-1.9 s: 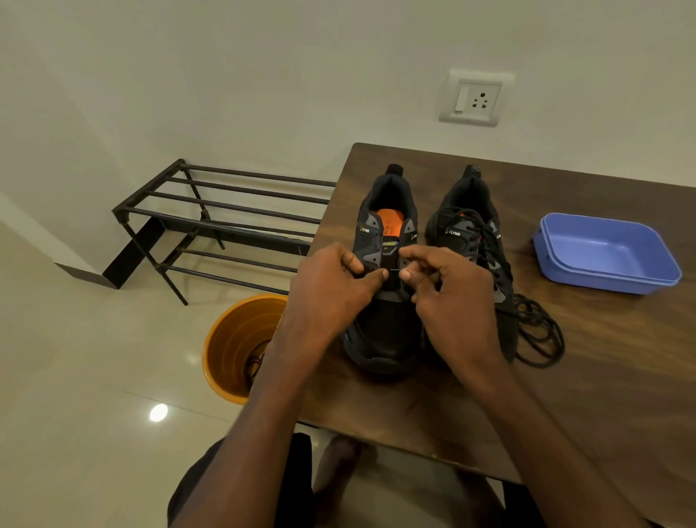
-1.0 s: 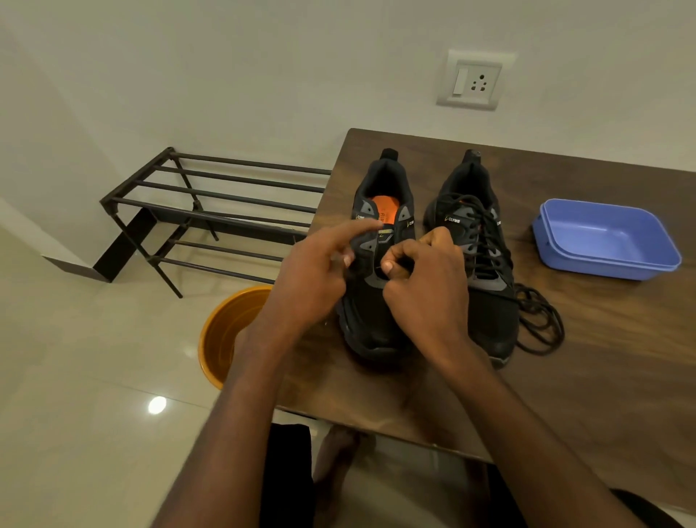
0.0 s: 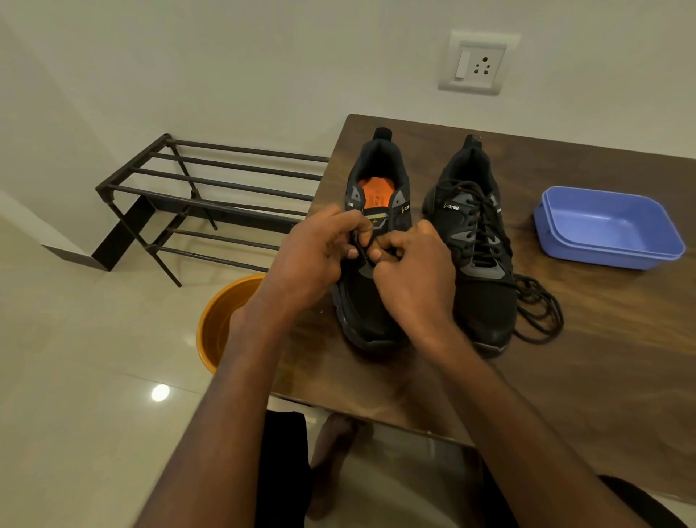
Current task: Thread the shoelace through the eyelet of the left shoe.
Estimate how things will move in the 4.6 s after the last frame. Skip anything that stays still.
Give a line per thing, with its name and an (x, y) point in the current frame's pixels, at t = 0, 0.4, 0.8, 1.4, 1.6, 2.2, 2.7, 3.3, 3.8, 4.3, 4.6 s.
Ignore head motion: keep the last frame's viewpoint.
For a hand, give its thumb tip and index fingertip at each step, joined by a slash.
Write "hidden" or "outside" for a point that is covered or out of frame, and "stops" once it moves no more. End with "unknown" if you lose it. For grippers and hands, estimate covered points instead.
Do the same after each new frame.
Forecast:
black shoelace: (365, 250) (363, 250) (366, 251) (367, 257) (357, 237) (356, 247) (355, 249) (353, 250) (347, 239) (342, 215) (350, 248)
left hand: (340, 255)/(366, 249) (343, 254)/(366, 250) (345, 252)/(370, 245) (366, 255)/(364, 251) (336, 206)/(346, 211) (355, 234)/(356, 238) (363, 244)/(358, 245) (358, 244)/(358, 245) (374, 239)/(361, 229) (301, 150)/(318, 158) (369, 248)/(363, 248)
right hand: (375, 248)/(370, 245) (377, 253)/(372, 243) (376, 258)/(369, 259) (369, 267)/(375, 238) (368, 270)/(384, 227) (361, 256)/(389, 216) (363, 257)/(395, 208) stops

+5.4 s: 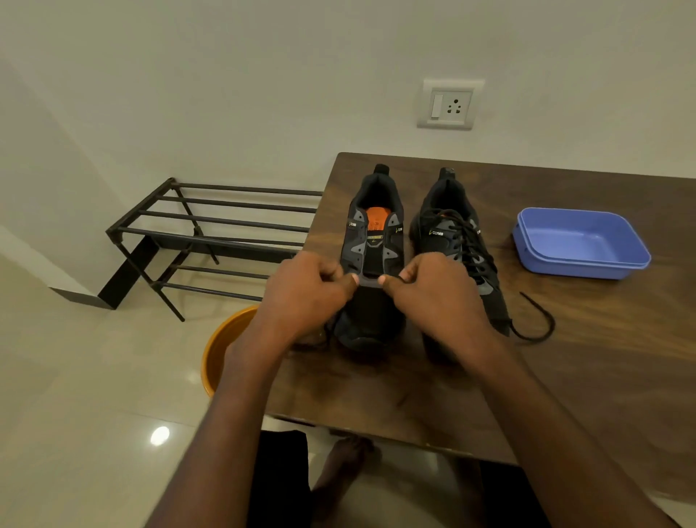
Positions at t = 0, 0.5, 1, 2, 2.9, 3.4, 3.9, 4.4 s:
black shoelace: (368, 278) (356, 153) (341, 249) (382, 272) (438, 258) (393, 267) (369, 248) (371, 242)
left hand: (359, 273)/(346, 299) (367, 142)/(373, 70) (362, 252)/(312, 173) (353, 275)/(343, 270) (424, 284)/(431, 286) (366, 240)/(364, 253) (362, 241)/(362, 219) (369, 259)/(352, 250)
right hand: (378, 277)/(396, 289) (418, 183)/(392, 169) (387, 271)/(382, 242) (437, 248)/(441, 246) (460, 211)/(451, 197) (439, 237)/(459, 229) (371, 256)/(373, 242) (383, 239)/(375, 228)

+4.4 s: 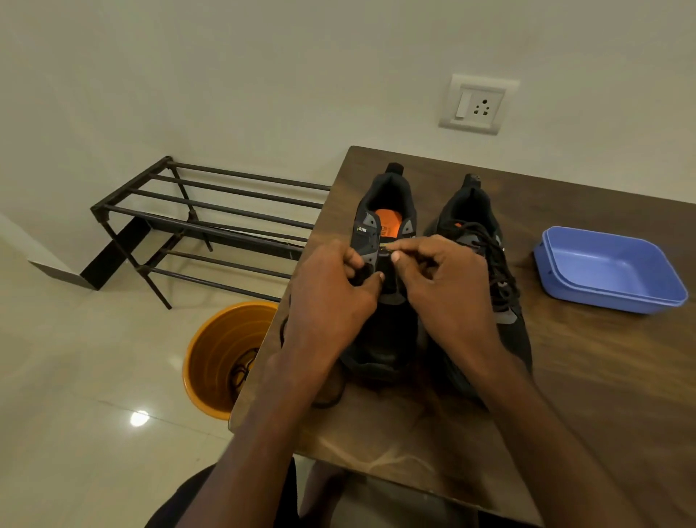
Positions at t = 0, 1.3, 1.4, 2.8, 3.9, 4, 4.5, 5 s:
black shoelace: (385, 254) (379, 278) (376, 280) (355, 273) (335, 273) (337, 276) (348, 268) (354, 268)
left hand: (380, 271)/(362, 260) (352, 280)/(375, 232) (356, 284)/(390, 240) (360, 258)/(355, 247) (363, 269)/(354, 257) (362, 274)/(358, 275) (340, 240)/(341, 249) (341, 248)/(334, 258)
right hand: (399, 251)/(391, 238) (381, 277)/(378, 270) (379, 276)/(375, 268) (363, 302)/(388, 233) (357, 300)/(393, 228) (356, 300)/(394, 230) (350, 299)/(355, 266) (363, 292)/(368, 269)

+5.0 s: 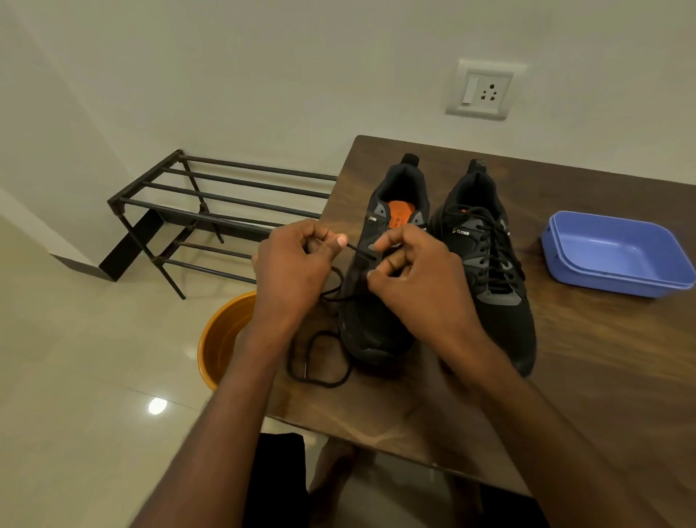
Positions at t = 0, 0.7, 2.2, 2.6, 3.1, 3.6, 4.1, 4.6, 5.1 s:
black shoelace: (359, 251) (421, 241) (426, 266) (410, 255) (412, 251) (401, 258) (402, 258) (407, 265) (403, 270)
left hand: (347, 232)/(339, 242) (366, 202)/(369, 210) (384, 264)/(381, 246) (374, 262)/(368, 266) (395, 269)/(400, 249) (393, 254)/(398, 257) (397, 265)/(402, 251) (391, 271)/(400, 265) (400, 267)/(398, 261)
right hand: (368, 274)/(373, 251) (489, 199)/(466, 201) (469, 229)/(471, 244) (470, 235)/(460, 234) (447, 247)/(440, 239) (430, 247)/(423, 233) (414, 244)/(425, 241) (415, 244)/(423, 243) (418, 241)/(423, 248)

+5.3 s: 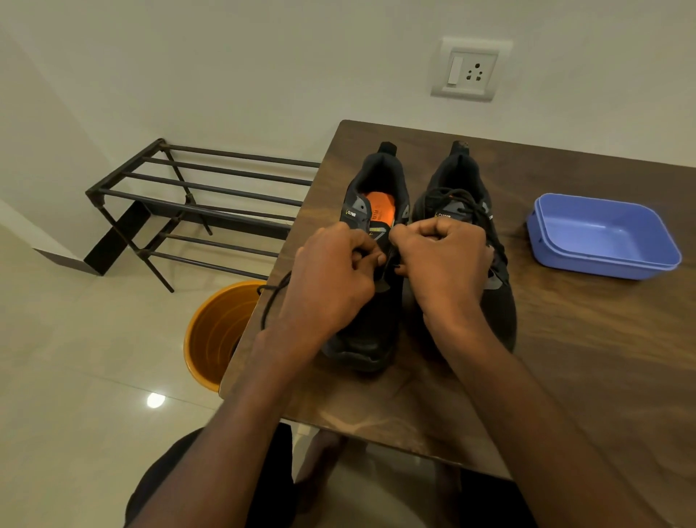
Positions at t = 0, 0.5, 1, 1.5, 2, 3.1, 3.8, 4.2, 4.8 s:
black shoelace: (383, 259) (379, 261) (394, 252) (424, 250) (426, 245) (411, 250) (398, 257) (374, 247) (382, 209)
left hand: (379, 252)/(383, 252) (340, 240)/(369, 231) (343, 244)/(369, 234) (340, 250)/(369, 234) (339, 251)/(369, 231) (335, 251)/(370, 232) (340, 250)/(355, 221) (348, 217)/(349, 213) (308, 180)/(323, 161)
right hand: (395, 224)/(400, 232) (391, 255)/(388, 256) (402, 245)/(411, 231) (498, 192)/(516, 165) (491, 199)/(514, 177) (436, 224)/(447, 208) (406, 254)/(393, 240) (394, 243)/(387, 235) (499, 213)/(492, 206)

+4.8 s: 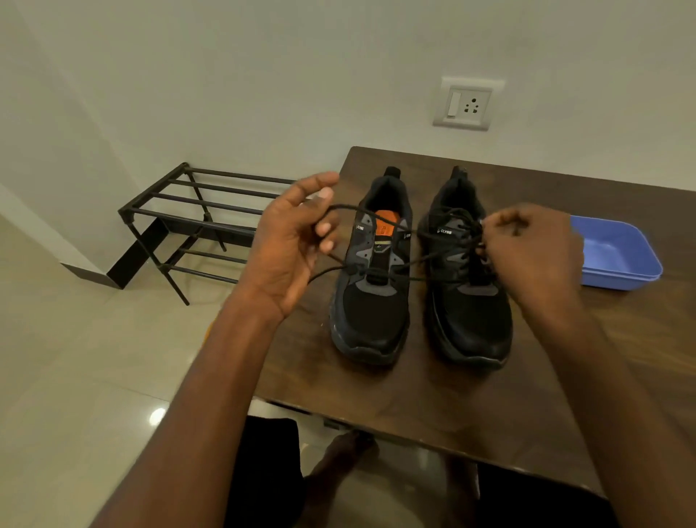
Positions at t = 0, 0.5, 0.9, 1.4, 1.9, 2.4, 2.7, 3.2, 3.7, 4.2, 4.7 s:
black shoelace: (391, 224) (398, 230) (392, 234) (396, 236) (378, 248) (384, 244) (373, 239) (372, 252) (366, 255) (352, 241) (343, 247)
left hand: (331, 199)/(342, 184) (355, 218)/(361, 207) (370, 225)/(372, 224) (368, 229)/(377, 228) (374, 237)/(372, 235) (377, 256)/(363, 248) (376, 258)/(368, 241) (367, 247)/(362, 256) (357, 252)/(362, 252) (361, 238)/(357, 229) (363, 246)/(357, 236)
right hand: (493, 228)/(487, 222) (465, 235)/(467, 241) (412, 239)/(408, 230) (420, 236)/(416, 228) (381, 258)/(378, 240) (402, 246)/(393, 231) (383, 241)/(380, 230) (381, 253)/(384, 253) (374, 254)/(374, 251) (357, 278)/(375, 239) (357, 278)/(374, 239)

